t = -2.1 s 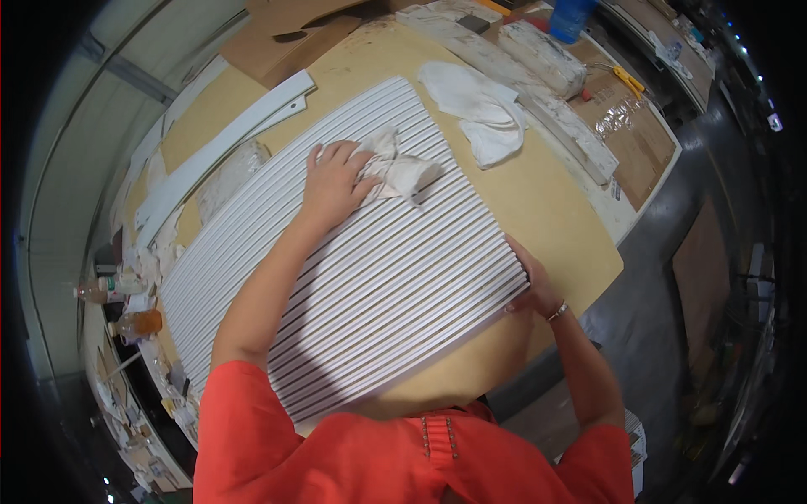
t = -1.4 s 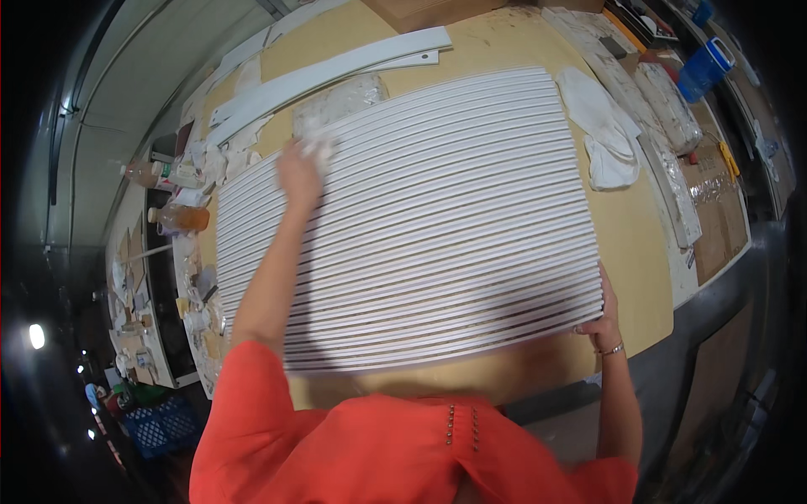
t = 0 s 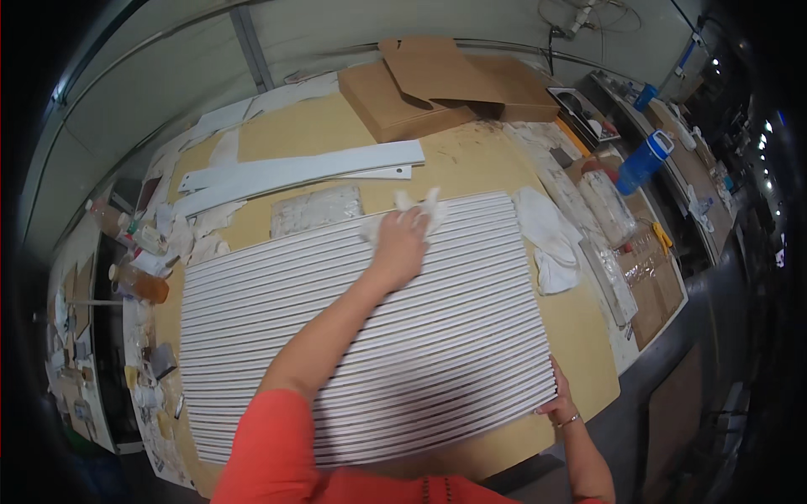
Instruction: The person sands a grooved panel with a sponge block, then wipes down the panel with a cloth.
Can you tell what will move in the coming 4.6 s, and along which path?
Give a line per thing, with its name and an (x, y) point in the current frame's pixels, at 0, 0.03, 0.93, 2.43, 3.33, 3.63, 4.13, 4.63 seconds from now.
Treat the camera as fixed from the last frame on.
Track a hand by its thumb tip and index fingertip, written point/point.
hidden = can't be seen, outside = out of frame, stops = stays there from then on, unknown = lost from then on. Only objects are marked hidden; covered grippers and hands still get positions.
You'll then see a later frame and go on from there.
crumpled off-white wiping cloth: (407, 214) (426, 212) (228, 288) (500, 252) (445, 274) (436, 276) (431, 289) (428, 291)
brown cardboard box with hinged lid: (477, 81) (477, 81) (477, 81) (477, 81) (477, 81) (477, 81) (480, 83) (515, 82)
left hand: (416, 246)/(418, 220) (443, 241)/(444, 215) (209, 309)/(213, 294) (499, 275)/(508, 260) (428, 300)/(440, 280) (417, 306)/(433, 282) (418, 317)/(431, 293) (416, 318)/(426, 293)
right hand: (545, 412)/(542, 354) (544, 412)/(540, 354) (536, 411)/(539, 353) (525, 405)/(531, 350) (545, 399)/(543, 348) (551, 227)/(546, 205) (478, 118)/(474, 108) (508, 90)/(511, 86)

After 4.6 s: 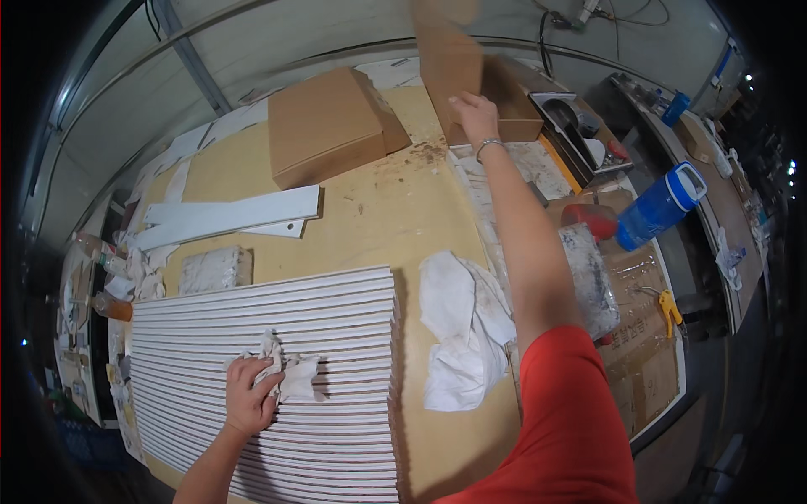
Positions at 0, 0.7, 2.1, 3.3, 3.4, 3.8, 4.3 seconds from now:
crumpled off-white wiping cloth: (289, 374) (288, 376) (180, 294) (221, 339) (212, 341) (134, 347) (206, 381)
left hand: (270, 399)/(280, 378) (268, 397)/(276, 378) (196, 311)/(201, 300) (250, 367)/(254, 347) (241, 372)/(242, 352) (130, 342)/(128, 328) (186, 368)/(178, 348)
right hand: (449, 103)/(461, 95) (462, 188)/(463, 178) (382, 380)/(382, 340) (376, 375)/(381, 336) (379, 379)/(385, 340) (369, 370)/(380, 332) (219, 401)/(214, 372)

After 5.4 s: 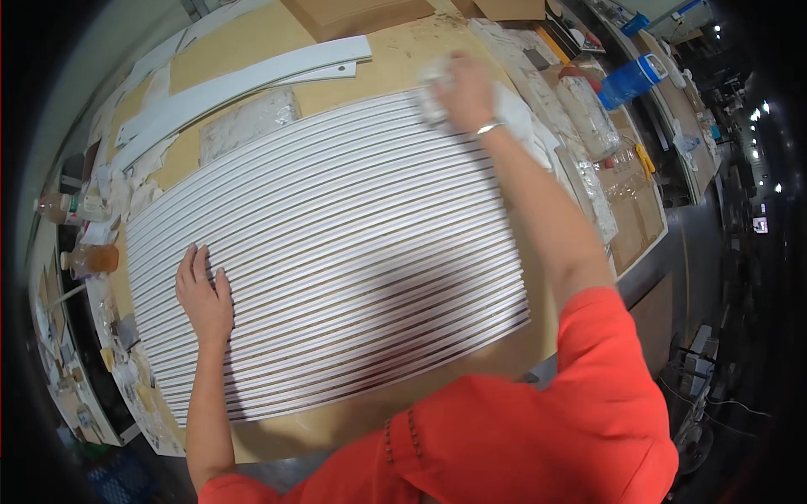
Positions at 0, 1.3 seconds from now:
crumpled off-white wiping cloth: (440, 92) (385, 177)
left hand: (218, 273)/(202, 247) (267, 315)/(300, 302)
right hand: (434, 84)/(448, 68) (394, 203)/(388, 193)

